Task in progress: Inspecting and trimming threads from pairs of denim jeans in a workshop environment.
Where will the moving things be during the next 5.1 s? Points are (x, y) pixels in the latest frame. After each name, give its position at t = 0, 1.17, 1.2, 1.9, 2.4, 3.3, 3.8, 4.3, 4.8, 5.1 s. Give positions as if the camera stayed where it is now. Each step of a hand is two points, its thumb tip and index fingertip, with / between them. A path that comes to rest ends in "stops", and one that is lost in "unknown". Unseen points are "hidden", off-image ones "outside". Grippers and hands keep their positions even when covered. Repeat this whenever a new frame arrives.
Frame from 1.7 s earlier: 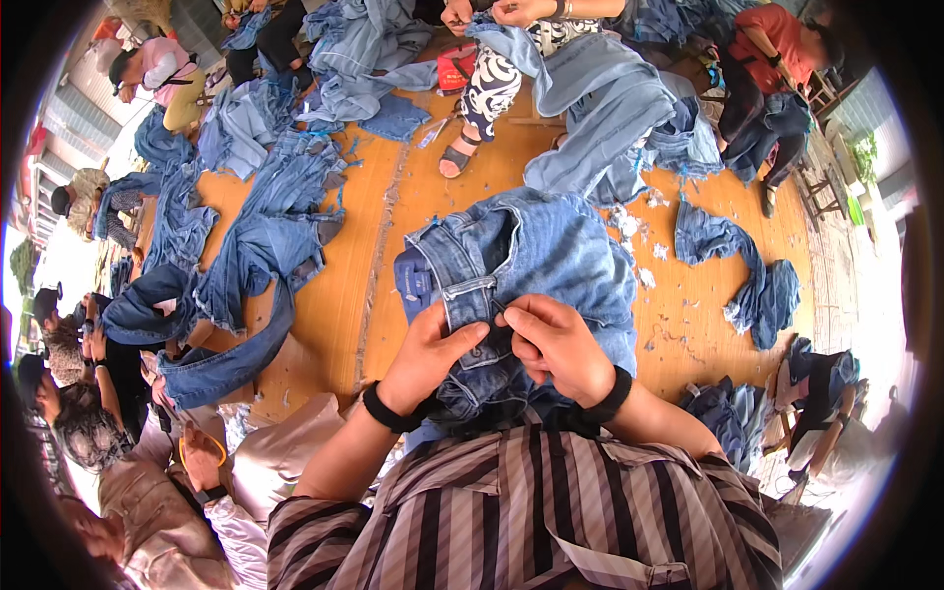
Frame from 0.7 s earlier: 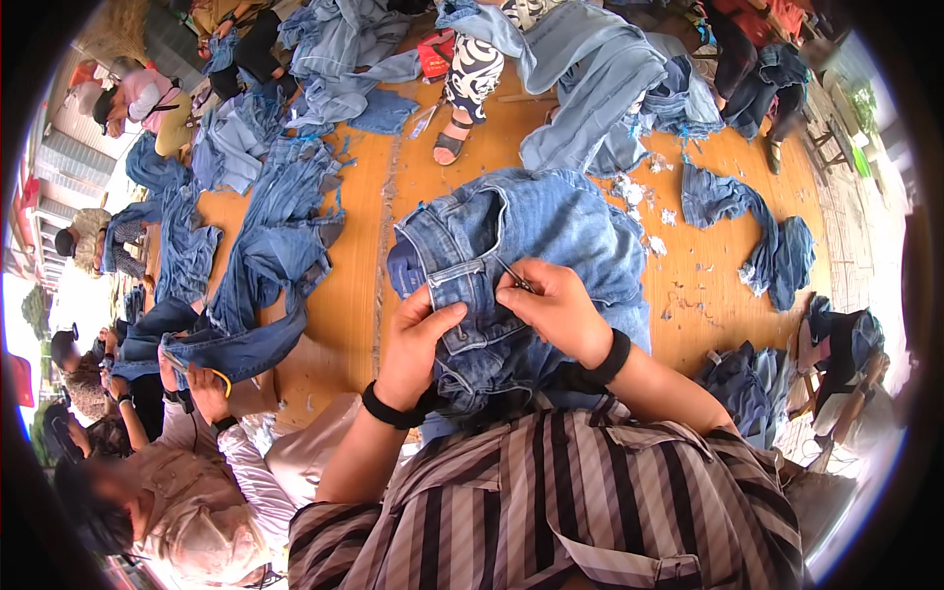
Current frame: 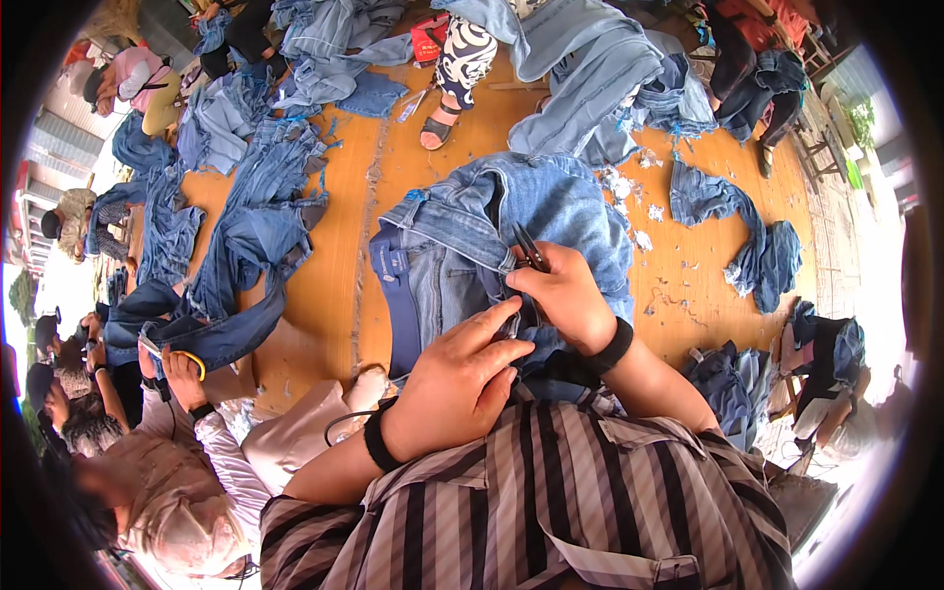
faded blue denim jeans: (494, 273) (505, 272) (506, 272) (512, 263) (515, 270) (510, 262) (493, 270) (496, 257) (482, 228) (462, 251)
small black thread snips: (531, 251) (567, 253) (565, 253) (555, 267) (561, 262) (555, 253) (535, 250) (484, 305) (487, 262) (497, 230)
left hand: (507, 368)/(529, 341) (520, 349)/(540, 333) (515, 334)/(531, 316) (508, 307)/(506, 296) (466, 286)/(460, 287) (498, 316)/(513, 308) (386, 265)/(389, 268) (440, 269)/(438, 268) (454, 306)/(452, 257) (440, 292)/(434, 244)
right hand: (511, 275)/(513, 276) (546, 270)/(536, 269) (546, 270)/(536, 269) (532, 285)/(536, 264) (535, 278)/(534, 262) (529, 262)/(522, 258) (520, 256)/(504, 247) (477, 321)/(458, 302) (461, 270)/(471, 250) (469, 250)/(479, 245)

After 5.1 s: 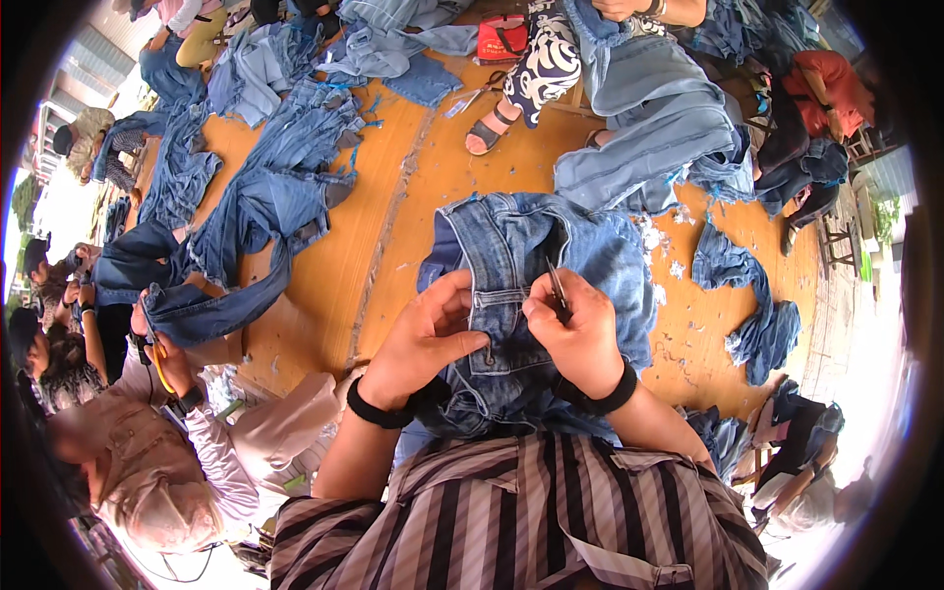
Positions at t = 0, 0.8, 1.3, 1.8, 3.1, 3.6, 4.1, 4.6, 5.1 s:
faded blue denim jeans: (516, 302) (526, 283) (529, 283) (530, 301) (526, 326) (538, 319) (523, 330) (521, 327) (514, 331)
small black thread snips: (558, 291) (539, 320) (540, 320) (564, 293) (553, 284) (559, 277) (539, 298) (547, 299) (523, 291)
left hand: (485, 339)/(487, 287) (485, 315)/(502, 285) (484, 320)/(501, 281) (479, 321)/(494, 285) (504, 300)/(512, 274) (497, 281)/(497, 276) (488, 273)/(490, 271) stops
right hand: (524, 304)/(536, 301) (521, 332)/(529, 300) (520, 333)/(528, 302) (546, 303)/(560, 276) (534, 291)/(540, 283) (559, 290)/(561, 273) (531, 310)/(540, 282) (537, 309)/(542, 286) (515, 303)/(520, 280)

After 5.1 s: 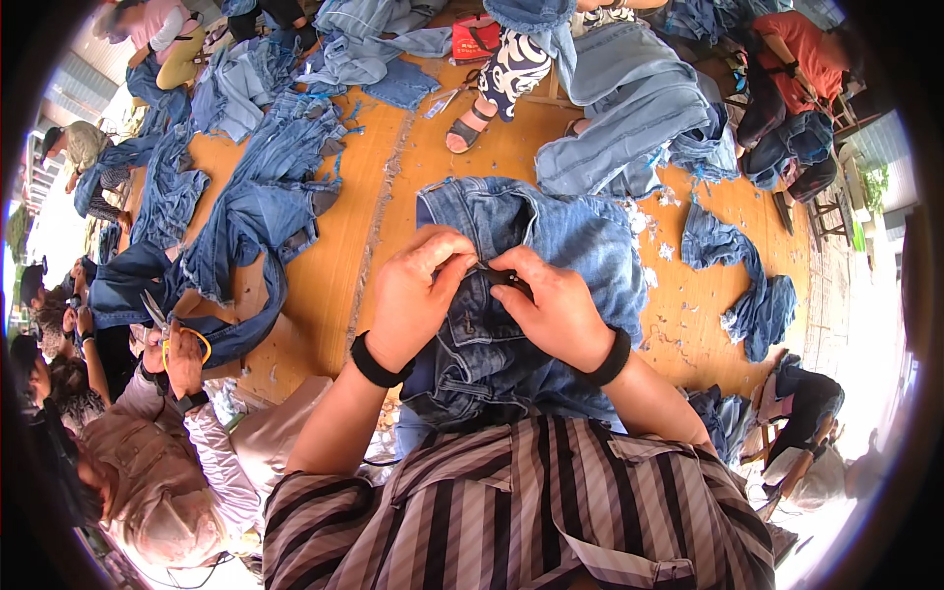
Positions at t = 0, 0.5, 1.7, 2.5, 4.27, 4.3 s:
faded blue denim jeans: (499, 316) (500, 315) (542, 306) (536, 347) (560, 326) (559, 327)
small black thread snips: (504, 276) (504, 273) (643, 295) (622, 415) (589, 288) (588, 288)
left hand: (464, 257)/(464, 256) (469, 260)/(468, 258) (450, 285)/(440, 299) (379, 369)/(388, 365) (543, 279)/(550, 272) (543, 280)/(550, 273)
right hand: (497, 288)/(500, 265) (498, 288)/(500, 269) (638, 303)/(637, 298) (614, 421)/(613, 408) (583, 300)/(586, 275) (582, 302)/(583, 277)

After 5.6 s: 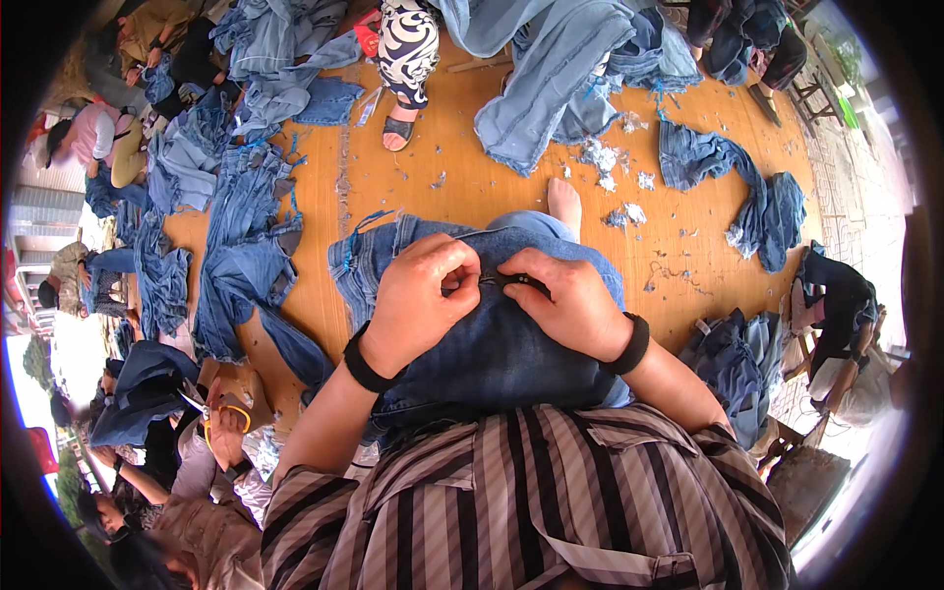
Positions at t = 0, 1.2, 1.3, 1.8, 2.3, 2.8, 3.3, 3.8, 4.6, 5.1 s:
faded blue denim jeans: (490, 333) (490, 334) (489, 334) (492, 337) (471, 322) (477, 316) (448, 329) (440, 337) (426, 346) (421, 352)
small black thread snips: (516, 280) (520, 286) (519, 285) (518, 287) (593, 257) (596, 235) (481, 277) (453, 297) (413, 305) (403, 303)
left hand: (468, 282)/(470, 272) (469, 282)/(470, 274) (468, 284)/(470, 275) (470, 281)/(472, 273) (329, 283)/(341, 272) (414, 292)/(406, 298) (400, 299)/(392, 290) (412, 304)/(406, 297) (404, 312)/(397, 306) (401, 310)/(392, 306)
right hand: (511, 289)/(509, 270) (513, 297)/(512, 276) (514, 296)/(511, 275) (509, 300)/(509, 277) (578, 275)/(578, 238) (583, 250)/(584, 238) (479, 294)/(464, 258) (448, 313)/(436, 284) (430, 319)/(408, 296) (417, 313)/(395, 289)

